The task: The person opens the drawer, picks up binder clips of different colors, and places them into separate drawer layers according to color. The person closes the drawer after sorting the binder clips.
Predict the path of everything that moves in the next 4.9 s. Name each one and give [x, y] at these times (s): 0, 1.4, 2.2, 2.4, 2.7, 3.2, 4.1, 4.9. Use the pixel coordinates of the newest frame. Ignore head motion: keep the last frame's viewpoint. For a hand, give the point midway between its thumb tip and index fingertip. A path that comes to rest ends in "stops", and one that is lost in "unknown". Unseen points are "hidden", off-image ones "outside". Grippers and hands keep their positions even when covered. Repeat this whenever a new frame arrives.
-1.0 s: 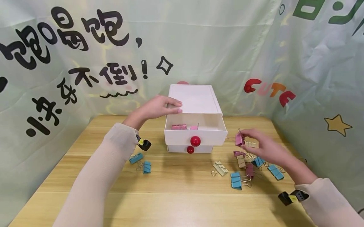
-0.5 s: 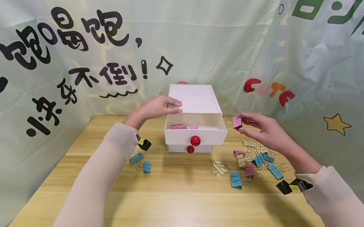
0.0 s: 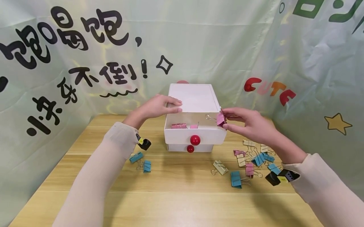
pink binder clip: [221, 119] [194, 123] stops
pink binder clip: [239, 153] [239, 153] [239, 153] [239, 153] [239, 153] [238, 152] [233, 147] [238, 133]
right hand: [227, 121] [233, 126] [238, 142] [240, 145] [240, 149] [239, 153] [238, 146] [241, 132]

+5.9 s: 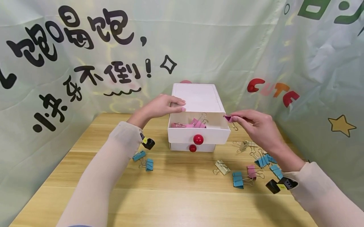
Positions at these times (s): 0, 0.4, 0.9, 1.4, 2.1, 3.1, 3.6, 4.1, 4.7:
pink binder clip: [229, 118] [221, 123] hidden hidden hidden hidden hidden hidden hidden
pink binder clip: [251, 172] [251, 172] [251, 172] [251, 172] [251, 172] [252, 171] [249, 170] [247, 166] [247, 165]
right hand: [236, 118] [226, 118] [230, 117] [237, 127] [249, 161] [256, 177] [253, 174] [251, 170] [250, 169]

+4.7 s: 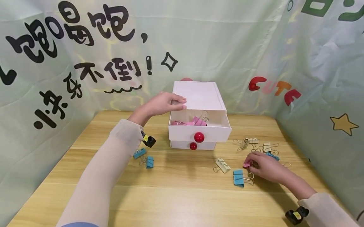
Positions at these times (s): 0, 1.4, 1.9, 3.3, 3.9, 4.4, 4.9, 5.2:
pink binder clip: [247, 163] [234, 114] [220, 114] [213, 124] stops
right hand: [251, 167] [239, 119] [225, 118] [228, 117] [246, 123] [253, 139] [250, 156] [249, 162]

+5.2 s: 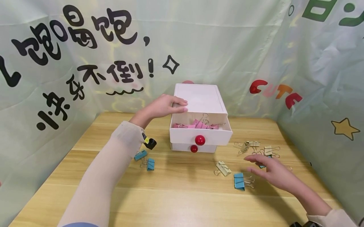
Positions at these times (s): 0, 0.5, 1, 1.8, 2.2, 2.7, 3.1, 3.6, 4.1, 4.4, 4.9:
white top drawer with red knob: [200, 131] [200, 131] [200, 131] [200, 131] [200, 131] [200, 130] [200, 125] [199, 122] stops
right hand: [250, 165] [249, 166] [273, 156] [226, 153] [212, 146] [204, 140] [203, 131] [203, 125] [203, 123] [206, 129] [199, 137]

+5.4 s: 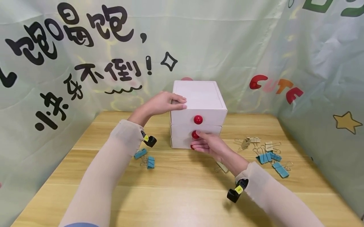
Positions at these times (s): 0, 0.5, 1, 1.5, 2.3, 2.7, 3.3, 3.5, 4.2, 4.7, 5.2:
white middle drawer with red knob: [196, 133] [197, 140] [198, 145] stops
blue binder clip: [240, 177] [240, 177] [240, 177] [240, 177] [240, 177] [240, 178] [241, 169] [241, 159] [224, 142] [213, 141] [206, 149]
right hand: [198, 135] [199, 148] [201, 162] [211, 166] [241, 172] [244, 182] [246, 170] [245, 161] [229, 145] [218, 143] [226, 138]

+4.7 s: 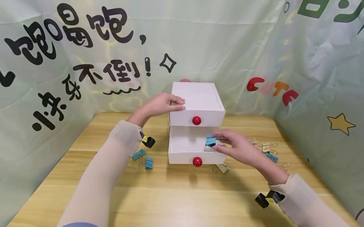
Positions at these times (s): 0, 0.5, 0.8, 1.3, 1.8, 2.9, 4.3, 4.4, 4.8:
blue binder clip: [211, 141] [204, 150] stops
blue binder clip: hidden hidden hidden hidden [261, 158] [257, 158] [237, 144] [236, 141] [225, 137]
right hand: [216, 143] [224, 139] [232, 141] [248, 150] [259, 156] [259, 160] [240, 144] [239, 142] [230, 139]

